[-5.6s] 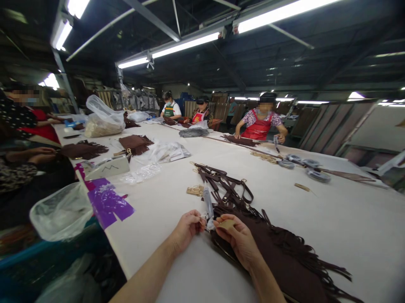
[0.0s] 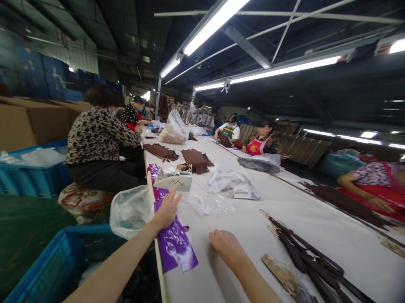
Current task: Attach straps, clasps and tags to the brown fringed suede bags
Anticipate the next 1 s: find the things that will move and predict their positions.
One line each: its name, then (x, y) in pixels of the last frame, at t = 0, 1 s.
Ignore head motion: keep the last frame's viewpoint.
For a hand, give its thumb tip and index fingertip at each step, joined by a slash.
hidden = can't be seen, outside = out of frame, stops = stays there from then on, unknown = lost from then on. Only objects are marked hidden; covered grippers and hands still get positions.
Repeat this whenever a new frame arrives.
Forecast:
left hand: (172, 209)/(182, 195) (165, 209)/(174, 191)

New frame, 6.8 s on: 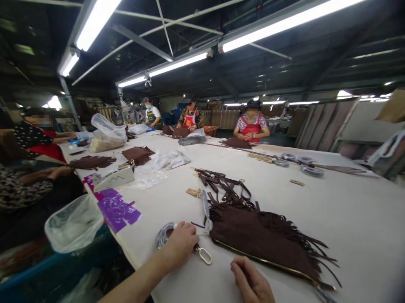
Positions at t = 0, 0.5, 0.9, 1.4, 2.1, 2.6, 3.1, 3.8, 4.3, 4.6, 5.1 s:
brown fringed suede bag: (263, 236) (263, 236) (263, 236) (263, 236) (254, 233) (252, 235) (255, 239) (260, 242) (264, 244) (267, 244) (259, 239)
coiled plastic-wrapped strap with gold clasp: (168, 237) (182, 251) (191, 257) (213, 265) outside (260, 299) (255, 280) (251, 281) (253, 280) (250, 275) (250, 268)
left hand: (193, 245)/(196, 246) (218, 238)/(218, 247) (232, 253)/(238, 247) (268, 249)/(268, 263) (243, 240)/(245, 239) (243, 215)/(241, 222) (239, 212)/(236, 216) (223, 225)/(230, 226) (224, 222)/(233, 224) (226, 223)/(235, 227) (226, 218)/(229, 222)
right hand: (232, 264)/(231, 273) (238, 253)/(235, 264) (239, 251)/(234, 257) (275, 263)/(268, 257) outside (266, 247)/(262, 251) (240, 227)/(242, 235) (239, 227)/(240, 234) (240, 233)/(236, 236) (238, 229)/(234, 234) (242, 231)/(245, 235)

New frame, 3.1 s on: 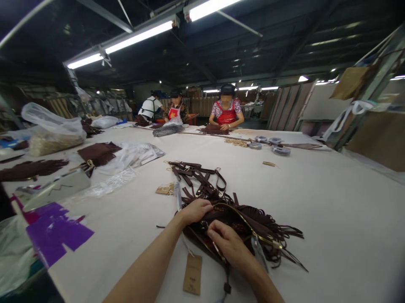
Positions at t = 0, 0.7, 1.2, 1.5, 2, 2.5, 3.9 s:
brown fringed suede bag: (231, 231) (235, 234) (239, 236) (242, 235) (234, 233) (237, 233) (237, 231)
coiled plastic-wrapped strap with gold clasp: (225, 297) (221, 299) (225, 290) (222, 285) (220, 282) (208, 287) (205, 275)
left hand: (212, 208)/(209, 214) (194, 228)/(201, 228) (194, 225)/(205, 226) (197, 225)/(206, 228) (195, 221)/(198, 225) (211, 252)/(211, 250) (199, 225)/(198, 223)
right hand: (210, 230)/(212, 239) (209, 231)/(211, 238) (213, 233)/(209, 238) (210, 229)/(206, 236) (213, 234)/(215, 239) (207, 221)/(211, 230) (208, 223)/(207, 225)

